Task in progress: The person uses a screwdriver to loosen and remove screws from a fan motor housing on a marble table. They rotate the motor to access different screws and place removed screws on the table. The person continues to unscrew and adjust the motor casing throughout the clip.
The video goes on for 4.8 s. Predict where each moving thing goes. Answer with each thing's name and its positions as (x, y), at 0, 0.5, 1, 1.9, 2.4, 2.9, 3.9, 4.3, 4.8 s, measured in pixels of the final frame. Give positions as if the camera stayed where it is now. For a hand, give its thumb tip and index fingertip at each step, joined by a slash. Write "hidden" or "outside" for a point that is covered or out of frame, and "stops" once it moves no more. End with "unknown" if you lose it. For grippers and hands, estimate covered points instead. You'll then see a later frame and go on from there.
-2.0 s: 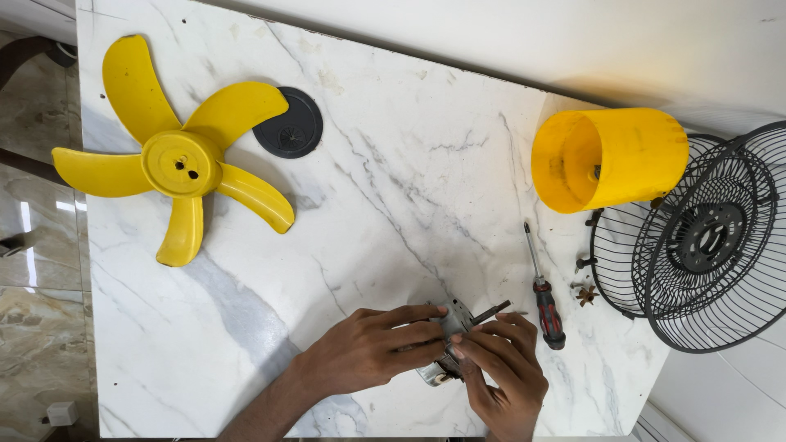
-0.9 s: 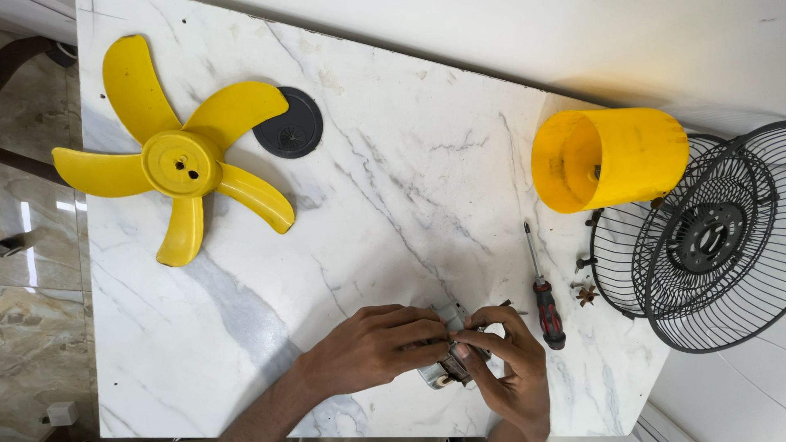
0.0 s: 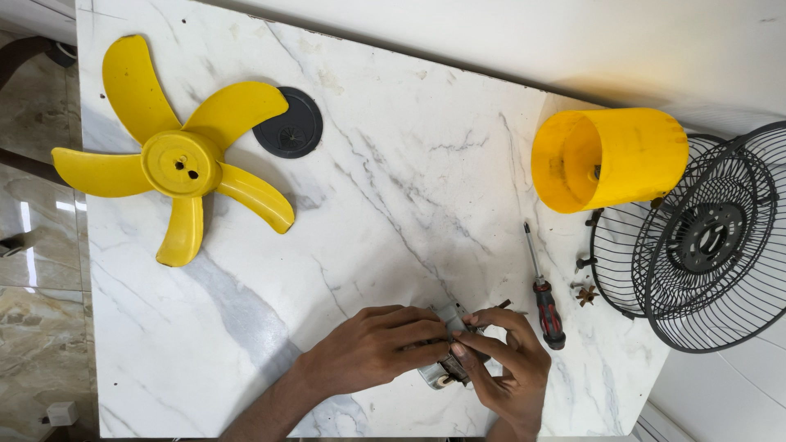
gray metal fan motor: (451, 346) (451, 346) (451, 346) (452, 348) (454, 348) (454, 334) (456, 302) stops
left hand: (430, 360)/(442, 349) (430, 359)/(441, 350) (428, 357)/(442, 351) (428, 361)/(439, 353) (416, 356)/(439, 351) (434, 361)/(442, 350) (460, 351)/(444, 348) (444, 361)/(447, 344) (440, 357)/(448, 338)
right hand: (454, 345)/(460, 334) (457, 345)/(460, 335) (459, 346)/(458, 335) (465, 342)/(458, 331) (440, 400)/(485, 335) (466, 383)/(467, 345) (472, 334)/(480, 344) (477, 332)/(481, 335) (476, 331)/(481, 334)

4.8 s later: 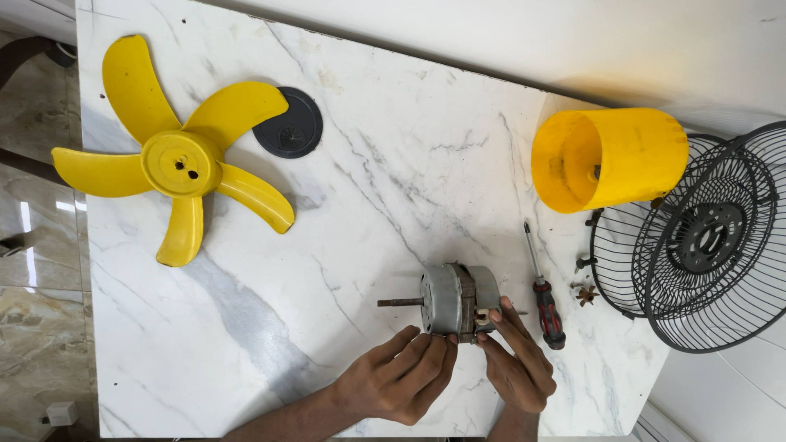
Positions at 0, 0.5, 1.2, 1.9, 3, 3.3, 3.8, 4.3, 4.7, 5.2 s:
gray metal fan motor: (459, 301) (457, 301) (458, 301) (460, 301) (462, 300) (462, 300) (456, 296) (406, 275) stops
red and black screwdriver: (543, 290) (543, 290) (543, 290) (543, 290) (543, 338) (546, 334) (515, 319) (486, 344) (493, 317) (500, 317)
left hand: (443, 358)/(450, 338) (443, 355)/(448, 339) (443, 356)/(447, 339) (445, 359)/(453, 345) (448, 348)/(449, 337) (454, 345)/(454, 338) (440, 346)/(443, 334) (381, 318)/(384, 310) stops
right hand: (478, 332)/(483, 334) (477, 330)/(482, 335) (480, 330)/(481, 338) (509, 325)/(512, 320) (554, 342)/(545, 322) (545, 335)/(559, 316) (510, 328)/(508, 308) (474, 349)/(475, 325) (491, 321)/(502, 306) (510, 313)/(509, 301)

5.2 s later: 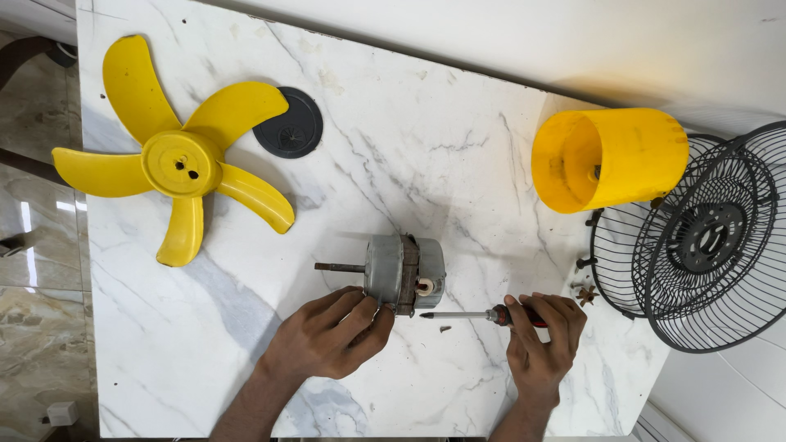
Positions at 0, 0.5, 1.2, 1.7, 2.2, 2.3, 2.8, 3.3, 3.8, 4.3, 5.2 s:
right hand: (508, 312)/(507, 299) (501, 313)/(506, 302) (506, 308)/(506, 296) (504, 315)/(517, 310) (569, 316)/(566, 301) (571, 321)/(569, 300) (541, 325)/(552, 302) (553, 331)/(556, 309) (554, 334)/(553, 306) (565, 338)/(570, 311) (555, 329)/(550, 309)

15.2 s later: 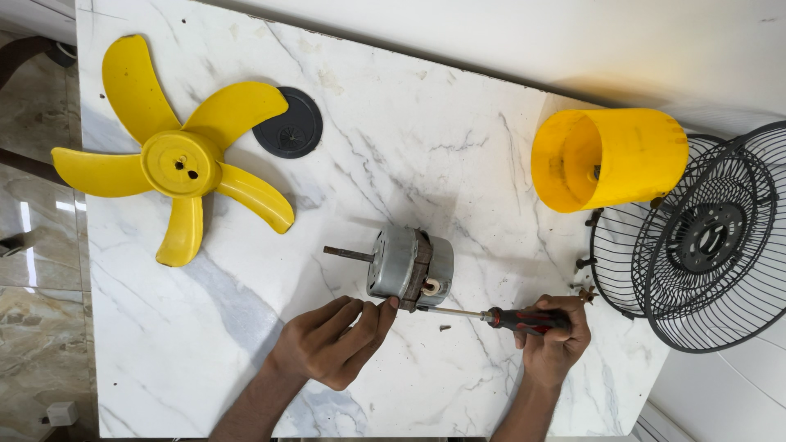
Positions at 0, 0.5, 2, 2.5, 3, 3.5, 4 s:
right hand: (560, 334)/(541, 309) (547, 329)/(538, 301) (572, 340)/(582, 321) (568, 342)/(566, 319) (563, 342)/(568, 317) (559, 336)/(578, 314) (571, 337)/(565, 306)

